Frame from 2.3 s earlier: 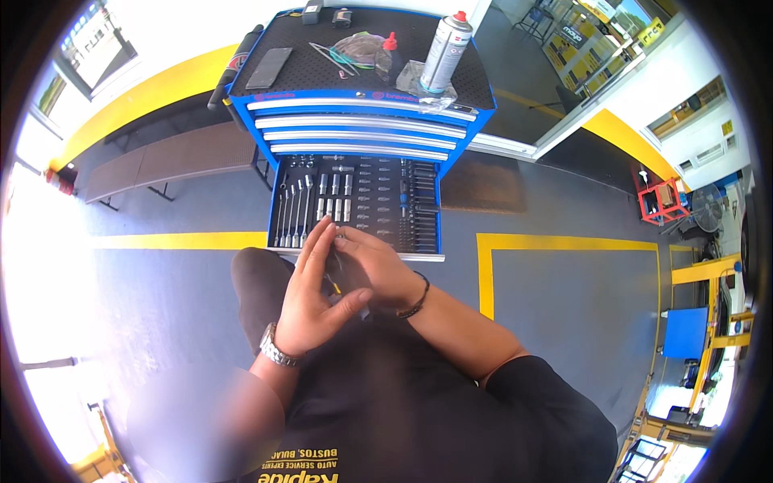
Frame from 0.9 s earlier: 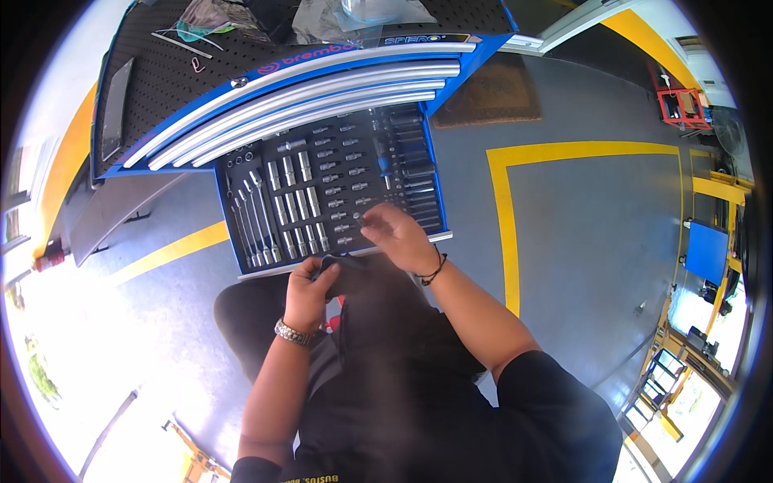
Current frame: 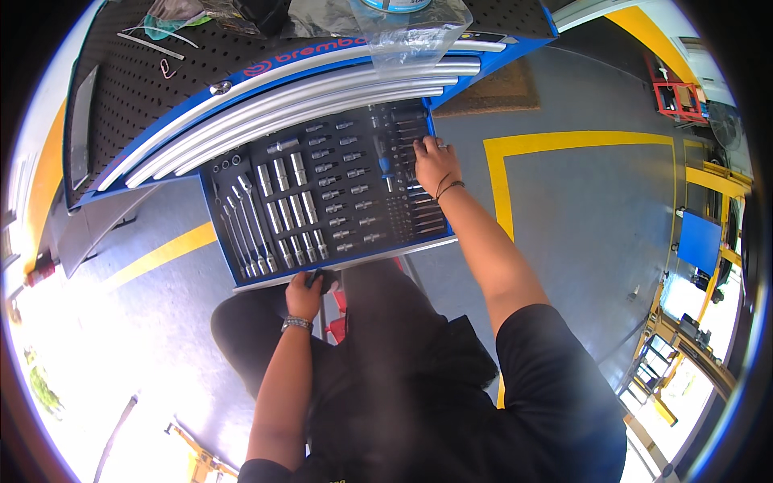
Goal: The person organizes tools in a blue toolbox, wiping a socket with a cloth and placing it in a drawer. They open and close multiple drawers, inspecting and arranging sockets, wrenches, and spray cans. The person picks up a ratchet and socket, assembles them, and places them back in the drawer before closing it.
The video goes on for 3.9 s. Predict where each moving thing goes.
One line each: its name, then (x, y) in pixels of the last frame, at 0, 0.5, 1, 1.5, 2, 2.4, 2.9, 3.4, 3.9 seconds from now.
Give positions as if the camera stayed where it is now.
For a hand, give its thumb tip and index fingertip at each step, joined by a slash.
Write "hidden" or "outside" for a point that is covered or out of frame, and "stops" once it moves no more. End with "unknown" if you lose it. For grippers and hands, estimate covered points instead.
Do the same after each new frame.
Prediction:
right hand: (418, 157)/(420, 143) (406, 164)/(423, 143) (400, 169)/(424, 150) (414, 144)/(419, 137) (413, 144)/(404, 118) (413, 143)/(410, 117) (420, 162)/(414, 151) (414, 125)/(418, 113) (412, 133)/(424, 113)

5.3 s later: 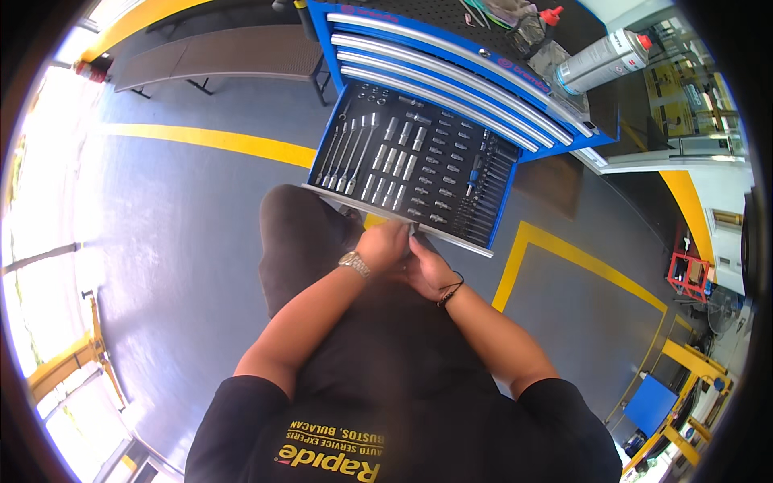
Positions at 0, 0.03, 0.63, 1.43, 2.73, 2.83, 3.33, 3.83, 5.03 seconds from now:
dark grey cloth: (409, 242) (410, 239) (404, 237) (384, 230) (386, 270) (389, 271) (393, 275) (397, 276) (378, 272)
blue drawer of sockets and wrenches: (414, 164) (414, 164) (414, 164) (414, 164) (419, 148) (420, 143) (423, 142) hidden hidden
blue drawer of spray cans and air tools: hidden hidden hidden hidden hidden hidden (425, 142) (416, 151) (408, 182)
left hand: (404, 226)/(400, 225) (405, 225)/(400, 228) (403, 219)/(400, 226) (387, 216)/(383, 221) (390, 260)/(383, 266) (393, 262)/(385, 267) (396, 266)/(389, 270) (398, 266)/(392, 269) (380, 262)/(376, 266)
right hand: (410, 236)/(386, 237) (412, 237)/(389, 238) (396, 257)/(399, 264) (407, 239)/(407, 237) (475, 185)/(458, 183) (481, 178)/(465, 173) (487, 159)/(468, 160) (456, 182)/(444, 188) (433, 230)/(445, 229)

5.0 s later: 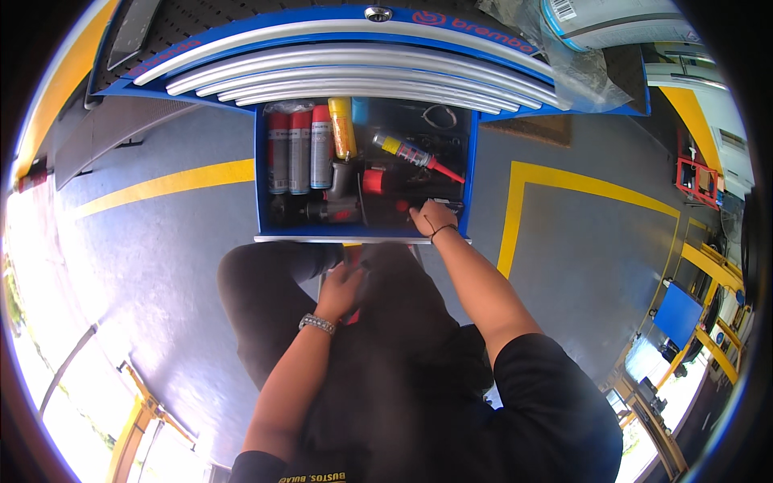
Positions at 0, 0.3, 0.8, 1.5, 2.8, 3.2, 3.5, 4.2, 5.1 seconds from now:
small spray can with yellow label and red nozzle: (408, 152) (407, 151) (407, 142) (407, 110) stops
red plastic cap: (373, 181) (373, 181) (373, 181) (373, 181) (376, 183) (431, 158) (464, 122) (459, 119) (459, 119)
right hand: (412, 208)/(426, 200) (413, 165)/(432, 146) (433, 151)/(437, 144) (412, 138)/(419, 123) (373, 198)/(378, 195) (427, 171)/(432, 170) (461, 132)/(464, 132) (449, 205)/(451, 202) (435, 240)/(441, 237)

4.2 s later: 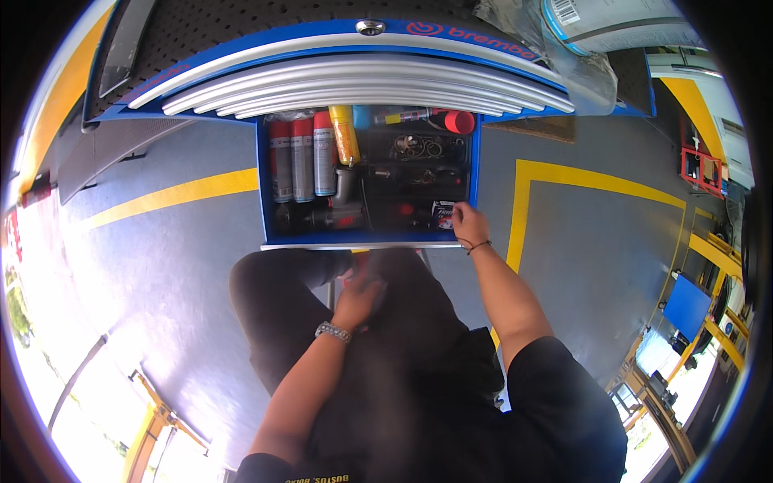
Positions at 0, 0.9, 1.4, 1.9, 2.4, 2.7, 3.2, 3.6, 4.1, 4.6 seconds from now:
small round black object: (422, 219) (422, 219) (422, 222) (420, 215) (416, 215) (418, 216) (417, 214) (463, 190) (465, 195) hidden
right hand: (455, 210)/(456, 206) (442, 245)/(448, 242) (420, 232)/(426, 220) (412, 231)/(415, 220) (405, 234)/(410, 223) (412, 234)/(424, 232) (415, 221)/(421, 215) (455, 198)/(458, 194) (461, 206)/(464, 192) (444, 214)/(449, 207)

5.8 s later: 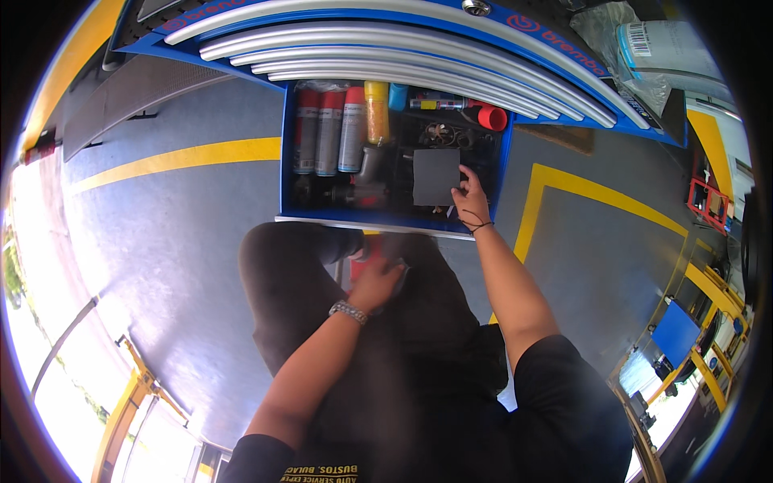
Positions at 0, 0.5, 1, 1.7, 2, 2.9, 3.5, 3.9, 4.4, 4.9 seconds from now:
blue drawer of spray cans and air tools: (393, 156) (393, 156) (393, 156) (393, 156) (396, 153) (392, 102) hidden hidden hidden hidden
blue drawer with grey case and cables: hidden hidden hidden hidden hidden (392, 107) (382, 105) (387, 116) (394, 130) (395, 144)
dark grey square sheet: (436, 176) (434, 191) (422, 198) (432, 194) (432, 194) hidden hidden hidden hidden hidden
right hand: (451, 189)/(458, 173) (452, 199)/(460, 191) (443, 184)/(436, 176) (444, 237)/(447, 242) (445, 229)/(439, 230) (460, 106)/(455, 111) (459, 109)/(448, 117) (456, 114)/(438, 112) (446, 153)/(448, 162) (428, 192)/(437, 191)

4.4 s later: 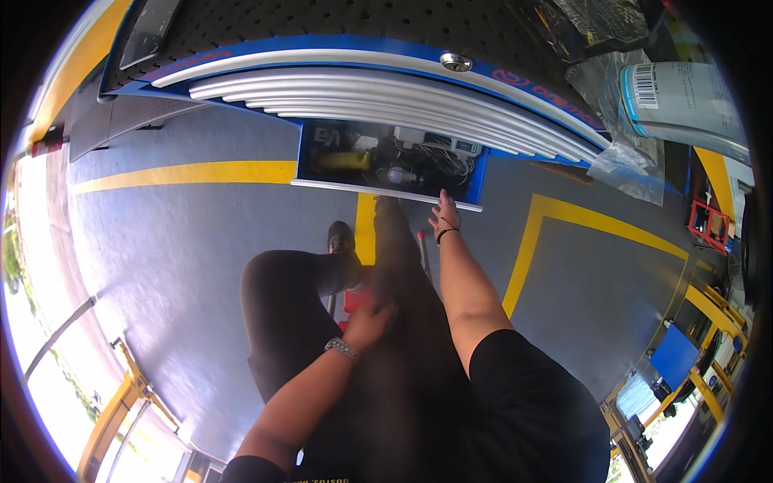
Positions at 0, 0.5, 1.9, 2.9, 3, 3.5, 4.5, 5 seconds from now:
dark grey cloth: (389, 314) (389, 311) (394, 308) (396, 304) (395, 301) (360, 278) (360, 302) (334, 271)
blue drawer with grey case and cables: (391, 163) (391, 177) (388, 182) (396, 142) (400, 140) (400, 140) (400, 140) hidden
left hand: (391, 305)/(386, 305) (393, 301)/(384, 296) (394, 304)/(386, 299) (395, 302)/(387, 297) (395, 300)/(387, 294) (351, 267)/(357, 270) (352, 298)/(361, 300) (324, 260)/(331, 253)
right hand: (442, 187)/(445, 195) (423, 226)/(433, 224) (428, 232)/(429, 239) (423, 249)/(428, 249) (421, 255)/(428, 252) (395, 255)/(398, 253) (447, 329)/(443, 303) (465, 146)/(478, 127)

